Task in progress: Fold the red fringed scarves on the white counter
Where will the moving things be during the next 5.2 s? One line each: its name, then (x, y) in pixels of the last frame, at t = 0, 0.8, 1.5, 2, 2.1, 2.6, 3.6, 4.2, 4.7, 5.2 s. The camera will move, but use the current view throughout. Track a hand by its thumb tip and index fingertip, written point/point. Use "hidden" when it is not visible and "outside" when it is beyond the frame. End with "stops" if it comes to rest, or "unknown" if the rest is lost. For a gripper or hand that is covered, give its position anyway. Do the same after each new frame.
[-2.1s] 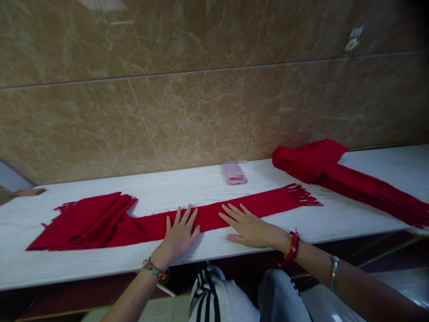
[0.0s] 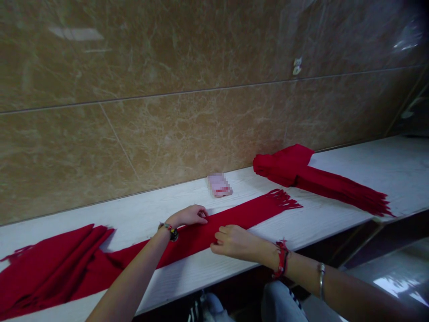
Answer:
red fringed scarf: (198, 235) (195, 234) (197, 237) (201, 233) (202, 231) (195, 232) (233, 216) (224, 218) (193, 232) (183, 230)
left hand: (207, 223)/(208, 221) (207, 221)/(209, 217) (203, 230)/(207, 216) (216, 217)/(216, 217) (217, 215)/(219, 213) (207, 219)/(207, 214) (265, 191)/(267, 190) (225, 216)/(226, 206) (111, 227)/(121, 211) (106, 236)/(112, 216)
right hand: (219, 247)/(216, 249) (210, 242)/(209, 244) (214, 242)/(213, 243) (223, 236)/(220, 235) (223, 236)/(218, 233) (212, 240)/(210, 240) (284, 206)/(272, 199) (275, 208)/(266, 208) (279, 208)/(269, 210) unknown

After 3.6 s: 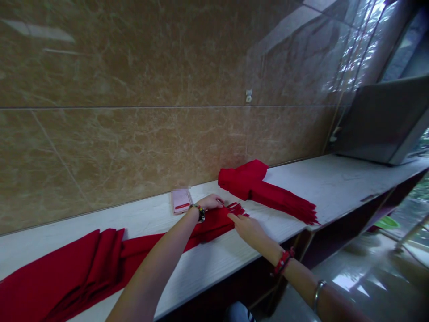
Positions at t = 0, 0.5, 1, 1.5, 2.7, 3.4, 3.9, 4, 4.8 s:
red fringed scarf: (191, 236) (179, 240) (137, 263) (131, 259) (145, 255) (147, 256) (159, 249) (165, 244) (165, 244)
left hand: (223, 208)/(226, 205) (178, 238)/(181, 227) (16, 269)/(42, 243) (5, 283)/(24, 253) (79, 280)/(103, 267) (69, 293)/(100, 275) (145, 254)/(156, 240) (162, 250)/(167, 235) (162, 254)/(165, 237)
right hand: (238, 222)/(228, 215) (228, 225)/(221, 226) (233, 225)/(224, 227) unknown

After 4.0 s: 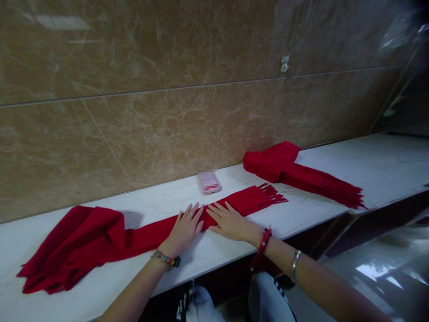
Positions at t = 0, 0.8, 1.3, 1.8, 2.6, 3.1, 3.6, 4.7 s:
red fringed scarf: (203, 219) (203, 219) (206, 215) (210, 214) (208, 212) (207, 217) (195, 223) (163, 236)
left hand: (199, 222)/(202, 210) (200, 225)/(200, 212) (197, 227)/(211, 215) (197, 228)/(207, 226) (198, 219)/(202, 216) (205, 232)/(207, 229) (186, 236)/(189, 221) (105, 235)/(93, 221)
right hand: (212, 228)/(208, 210) (249, 201)/(246, 191) (241, 217)/(230, 215) (238, 216)/(230, 213) (234, 211)/(231, 212) (236, 216)/(229, 215) (239, 218)/(224, 216) (158, 251)/(152, 236)

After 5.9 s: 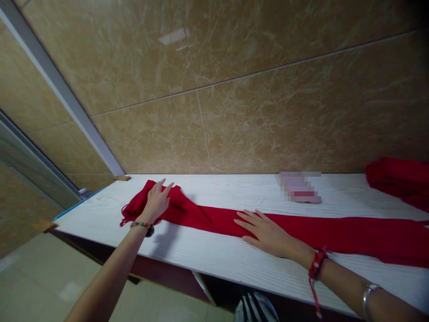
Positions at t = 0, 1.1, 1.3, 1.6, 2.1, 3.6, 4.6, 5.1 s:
red fringed scarf: (231, 222) (228, 221) (228, 221) (228, 221) (228, 221) (241, 221) (245, 221) (257, 207)
left hand: (166, 200)/(174, 187) (221, 227)/(226, 215) (219, 226)/(225, 214) (218, 225)/(223, 211) (220, 221)/(228, 209) (254, 216)/(254, 213) (260, 210)/(259, 210) (275, 193)/(274, 190)

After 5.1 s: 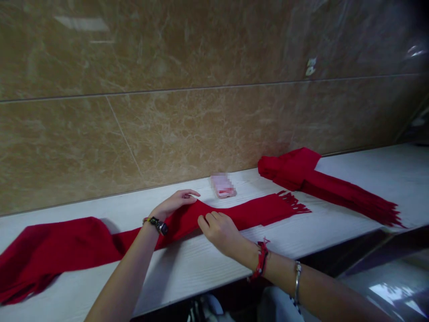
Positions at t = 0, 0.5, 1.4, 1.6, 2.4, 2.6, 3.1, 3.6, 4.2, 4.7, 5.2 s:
red fringed scarf: (189, 217) (234, 209) (245, 212) (247, 212) (247, 214) (249, 214) (251, 216) (248, 207) (249, 215) (240, 222) (240, 219)
left hand: (199, 201)/(201, 197) (264, 178)/(262, 176) (271, 189)/(275, 182) (269, 187)/(274, 177) (271, 191)/(273, 186) (270, 187)/(272, 183) (270, 188)/(269, 184) (231, 215)/(240, 208) (246, 224)/(252, 217) (256, 223)/(262, 219) (257, 223)/(266, 215)
right hand: (205, 223)/(202, 222) (282, 194)/(273, 191) (289, 202)/(282, 192) (287, 201)/(281, 190) (294, 204)/(284, 196) (295, 202)/(286, 194) (292, 203)/(283, 198) (298, 205)/(283, 196) (289, 203)/(281, 194) (283, 193)/(278, 185) (289, 193)/(283, 182)

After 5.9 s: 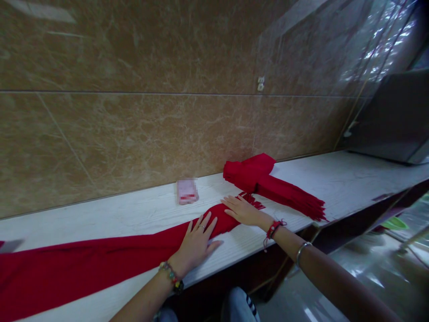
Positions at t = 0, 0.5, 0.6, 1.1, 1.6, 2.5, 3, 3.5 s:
red fringed scarf: (178, 238) (178, 238) (178, 238) (178, 238) (115, 244) (97, 248) (102, 242) (113, 242)
left hand: (220, 243)/(217, 220) (150, 258)/(159, 236) (127, 260)/(136, 239) (114, 238)/(114, 222) (89, 240)/(104, 231) (81, 241)/(93, 231) (80, 238)/(88, 235) (70, 273)/(85, 260)
right hand: (227, 210)/(220, 201) (214, 215)/(208, 204) (197, 231)/(190, 217) (182, 234)/(175, 223) (191, 235)/(176, 219) (150, 233)/(148, 232) (153, 233)/(146, 232) (155, 244)/(147, 250)

